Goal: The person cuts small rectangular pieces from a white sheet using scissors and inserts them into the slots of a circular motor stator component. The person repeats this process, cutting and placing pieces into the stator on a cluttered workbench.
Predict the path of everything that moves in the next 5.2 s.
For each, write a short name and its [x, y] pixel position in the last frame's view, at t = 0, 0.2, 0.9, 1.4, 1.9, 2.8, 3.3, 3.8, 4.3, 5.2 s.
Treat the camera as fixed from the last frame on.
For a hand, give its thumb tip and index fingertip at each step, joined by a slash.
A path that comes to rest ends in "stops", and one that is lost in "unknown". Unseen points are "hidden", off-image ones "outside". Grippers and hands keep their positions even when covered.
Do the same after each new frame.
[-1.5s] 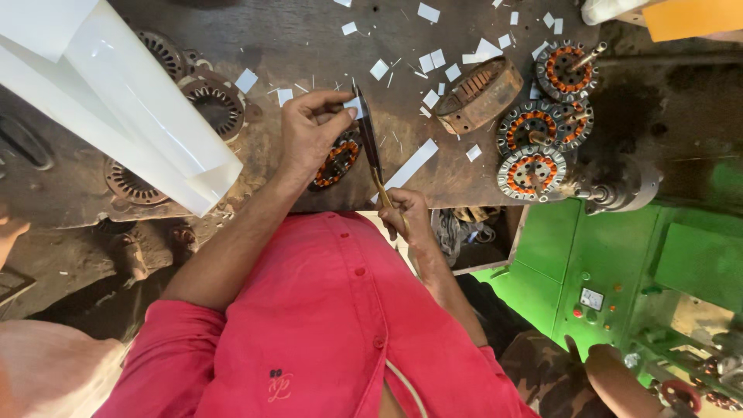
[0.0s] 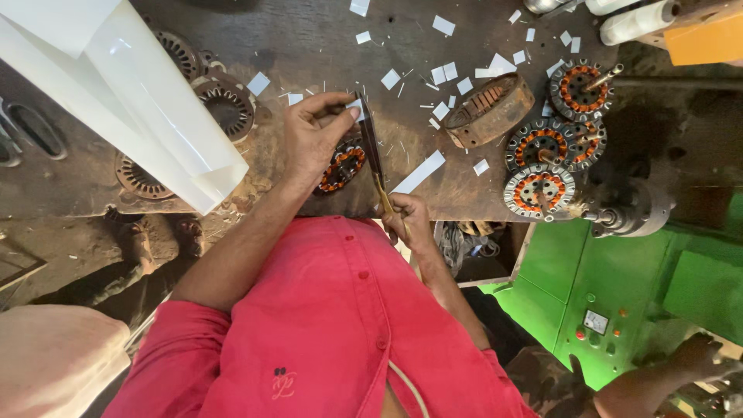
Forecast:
large scissors with brass handles: [376, 165] [376, 166] [407, 136] [395, 127] [395, 127] [395, 127] [395, 127] [395, 132] [393, 145] [360, 170]
small white rectangular sheet piece: [356, 110] [356, 111] [361, 113] [375, 134] [346, 153] hidden hidden [329, 129] [314, 114] [319, 113]
dark round stator with copper windings: [340, 167] [340, 167] [340, 167] [335, 154] [332, 162] [331, 157] [332, 158] [321, 172] stops
left hand: [354, 112]/[353, 97] [354, 111]/[354, 97] [350, 117]/[359, 103] [340, 170]/[334, 127] [340, 173]/[332, 145] [340, 158]/[329, 143] [335, 158]/[332, 140] [330, 129]/[331, 117] [311, 119]/[312, 104] [321, 120]/[318, 103]
right hand: [383, 214]/[380, 214] [378, 215]/[381, 217] [400, 179]/[409, 168] [372, 150]/[375, 139] [350, 160]/[351, 158] [364, 162]/[363, 159] [346, 157]/[349, 152] [390, 166]/[392, 156] [394, 179]/[398, 181] [359, 212]/[371, 203]

